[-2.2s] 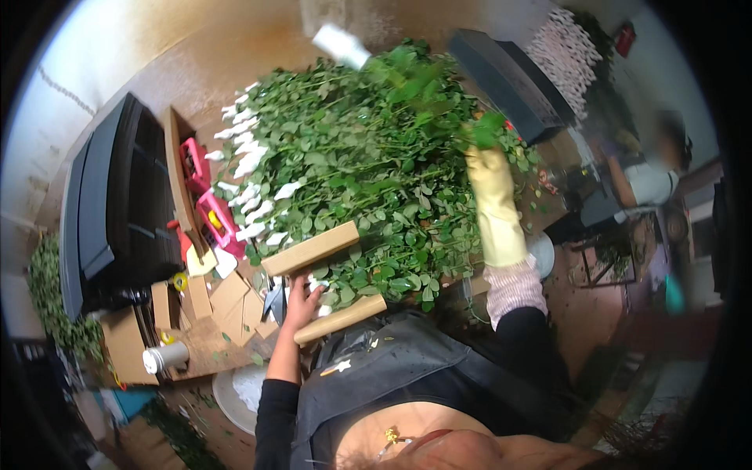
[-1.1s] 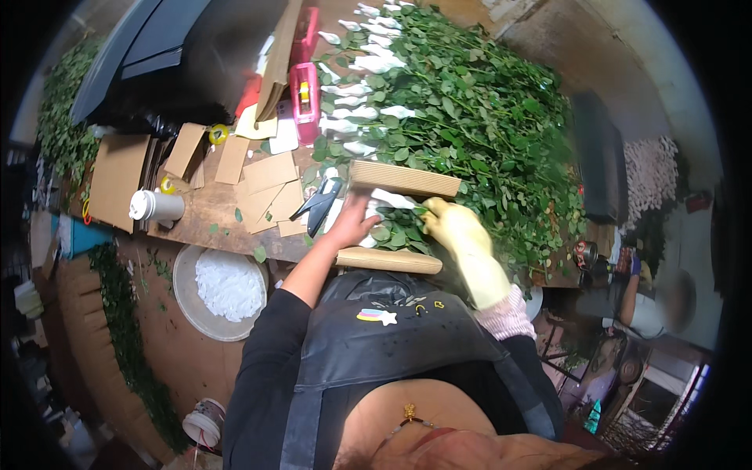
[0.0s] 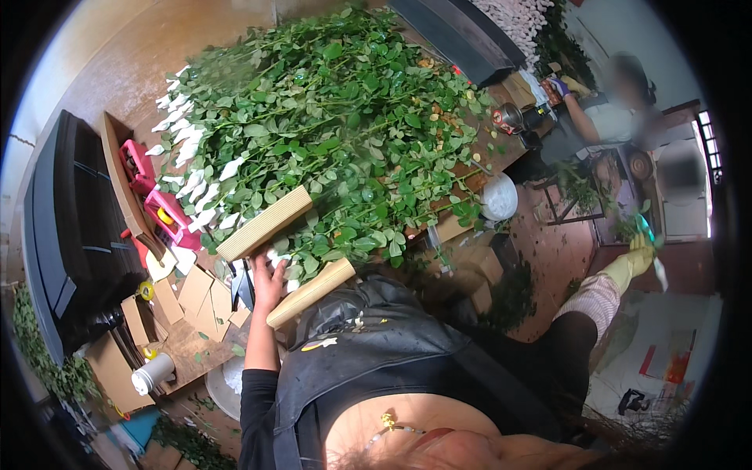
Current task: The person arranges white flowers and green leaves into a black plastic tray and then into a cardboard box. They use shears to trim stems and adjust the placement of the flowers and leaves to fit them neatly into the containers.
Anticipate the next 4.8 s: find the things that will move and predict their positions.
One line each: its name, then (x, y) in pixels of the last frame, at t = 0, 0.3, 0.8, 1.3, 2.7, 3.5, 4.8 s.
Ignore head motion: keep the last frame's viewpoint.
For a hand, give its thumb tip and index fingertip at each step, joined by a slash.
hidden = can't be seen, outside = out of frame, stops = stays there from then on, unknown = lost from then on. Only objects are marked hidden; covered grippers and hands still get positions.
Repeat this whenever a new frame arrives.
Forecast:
leafy rose with white-netted bud: hidden hidden (293, 142) (305, 220) hidden hidden hidden
bunch of white foam net sleeves: hidden hidden hidden hidden (262, 295) (256, 276) hidden
left hand: (284, 263)/(268, 248) (284, 264)/(268, 249) (287, 260)/(271, 245) (293, 259)/(280, 246) (246, 275)/(251, 281) (262, 267)/(259, 275) (274, 273)/(268, 268)
right hand: (645, 241)/(640, 232) (536, 222)/(535, 220) (317, 147)/(312, 140) (374, 188)/(358, 183) (301, 239)/(298, 221) (304, 249)/(300, 230) (306, 262)/(306, 255)

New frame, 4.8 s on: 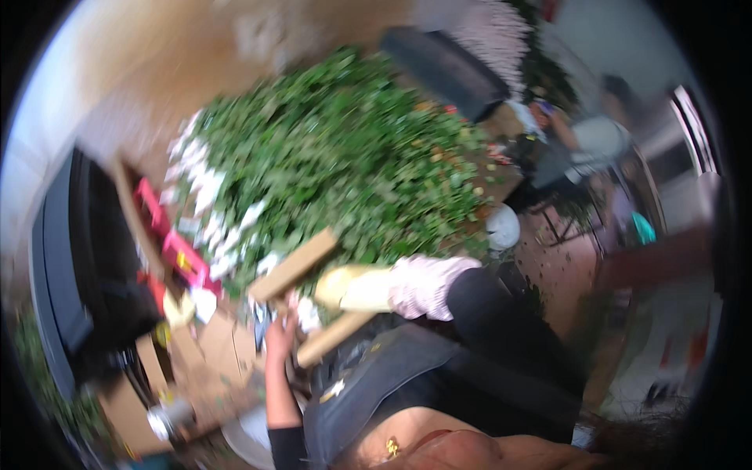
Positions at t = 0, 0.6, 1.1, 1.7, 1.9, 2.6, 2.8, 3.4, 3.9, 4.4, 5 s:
bunch of white foam net sleeves: hidden (291, 319) (299, 322) (309, 324) (287, 387) hidden hidden hidden hidden hidden hidden
left hand: (294, 318)/(286, 314) (300, 325)/(294, 322) (304, 331)/(303, 332) (293, 328)/(299, 331) (267, 382)/(272, 385) (325, 326)/(297, 307) (324, 329)/(302, 310) (316, 319)/(303, 313) (318, 318)/(297, 305) (313, 310)/(297, 308) (304, 303)/(289, 303)
right hand: (328, 306)/(327, 298) (318, 304)/(314, 297) (321, 308)/(318, 302) (330, 314)/(331, 308) (321, 313)/(331, 301) (328, 315)/(326, 308) (325, 310)/(322, 302) (324, 303)/(321, 297) (320, 303)/(319, 300) (313, 293)/(316, 290) (312, 298)/(311, 295)

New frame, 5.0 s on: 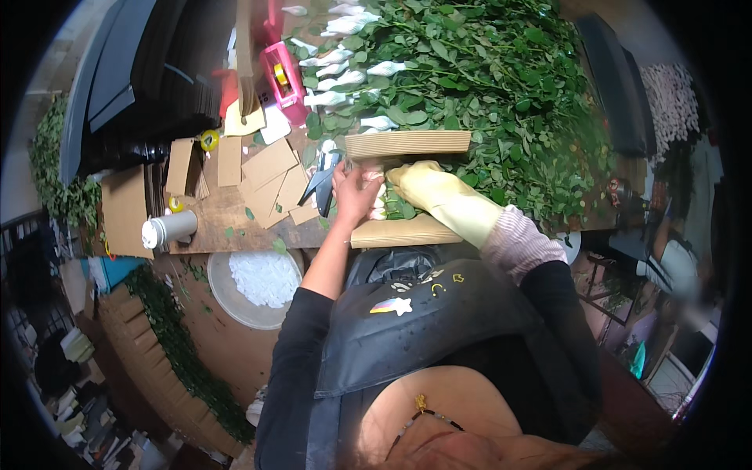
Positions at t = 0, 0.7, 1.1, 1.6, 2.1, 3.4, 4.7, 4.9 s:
long corrugated cardboard sheet: (250, 59) (250, 59) (250, 59) (232, 25) (405, 99) (381, 138) (396, 140) (406, 137)
small cardboard piece: hidden hidden hidden hidden hidden (360, 184) (381, 192) (387, 195)
left hand: (380, 182)/(365, 173) (378, 181)/(357, 167) (251, 73)/(232, 82) (279, 105)/(280, 84) (359, 183)/(353, 192) (404, 202)/(405, 173) (364, 200)/(364, 178) (378, 197)/(381, 186)
right hand: (395, 183)/(394, 180) (396, 177)/(389, 170) (410, 199)/(403, 175) (408, 185)/(388, 163) (456, 192)/(463, 194) (340, 169)/(325, 139) (396, 192)/(404, 196) (389, 194)/(402, 199)

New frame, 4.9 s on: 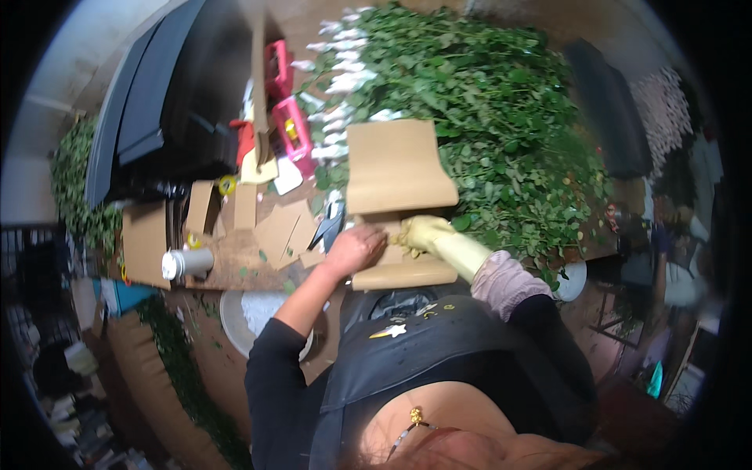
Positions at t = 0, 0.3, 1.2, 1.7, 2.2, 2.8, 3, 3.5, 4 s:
long corrugated cardboard sheet: (399, 188) (400, 182) (398, 170) stops
leafy rose with white-netted bud: hidden hidden (465, 132) (456, 95) (440, 190) (436, 255) (440, 256) (440, 256) hidden
leafy rose with white-netted bud: hidden hidden hidden hidden hidden hidden hidden (499, 106) (439, 248)
left hand: (380, 243)/(383, 233) (376, 248)/(377, 238) (377, 246)/(377, 236) (377, 248)/(378, 233) (383, 262)/(371, 221) (378, 266)/(382, 239) (377, 267)/(383, 252) (380, 263)/(384, 252) (382, 263)/(382, 232)
right hand: (391, 240)/(404, 245) (452, 150)/(448, 143) (521, 146)/(513, 129) (518, 135)/(514, 113) (503, 199)/(487, 185) (497, 261)/(485, 256) (502, 243)/(488, 231) (526, 150)/(519, 134) (472, 250)/(461, 246)

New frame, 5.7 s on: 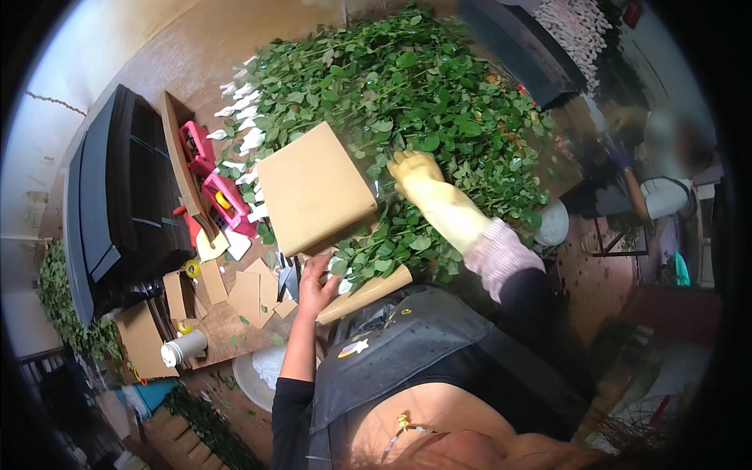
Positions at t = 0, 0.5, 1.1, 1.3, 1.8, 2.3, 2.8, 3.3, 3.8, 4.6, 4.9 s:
pair of leafy roses with white-netted buds: (394, 162) (462, 90) (392, 213) (392, 212) hidden hidden hidden hidden hidden hidden hidden
leafy rose with white-netted bud: hidden hidden hidden hidden (418, 206) (352, 237) hidden hidden hidden hidden hidden
bunch of white foam net sleeves: hidden hidden hidden hidden hidden hidden hidden (319, 248) (314, 267) (299, 296) (324, 276)
left hand: (338, 276)/(333, 252) (335, 268)/(333, 252) (339, 259)/(323, 241) (341, 261)/(333, 242) (341, 259)/(329, 242) (344, 257)/(328, 248) (319, 251)/(321, 256) (327, 242)/(326, 246) (324, 261)/(317, 265) (310, 289)/(306, 295) (338, 269)/(337, 279)
right hand: (413, 179)/(409, 170) (494, 110)/(485, 99) (436, 210)/(421, 204) (432, 207)/(419, 203) (442, 201)/(426, 194) (361, 249)/(359, 222) (351, 237)/(361, 226) (354, 239)/(361, 227) (355, 249)/(357, 228) (353, 272)/(350, 255) (364, 260)/(362, 253)

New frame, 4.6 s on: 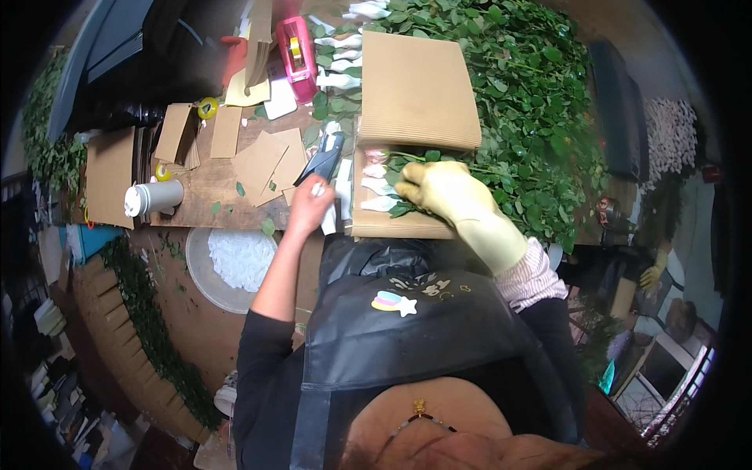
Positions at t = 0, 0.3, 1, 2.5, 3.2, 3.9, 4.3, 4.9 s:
bunch of white foam net sleeves: (318, 190) (356, 182) (336, 197) hidden hidden hidden hidden hidden
left hand: (335, 189)/(326, 193) (376, 183)/(367, 193) (353, 202)/(343, 203) (385, 211)/(369, 159) (386, 196)/(374, 161) (385, 182)/(364, 158) (383, 169)/(372, 150) (375, 169)/(366, 160)
right hand: (405, 195)/(407, 176) (408, 189)/(406, 181) (406, 208)/(403, 198) (394, 196)/(397, 185) (398, 178)/(399, 171) (399, 175)/(398, 161) (401, 173)/(395, 162) (387, 168)/(385, 157)

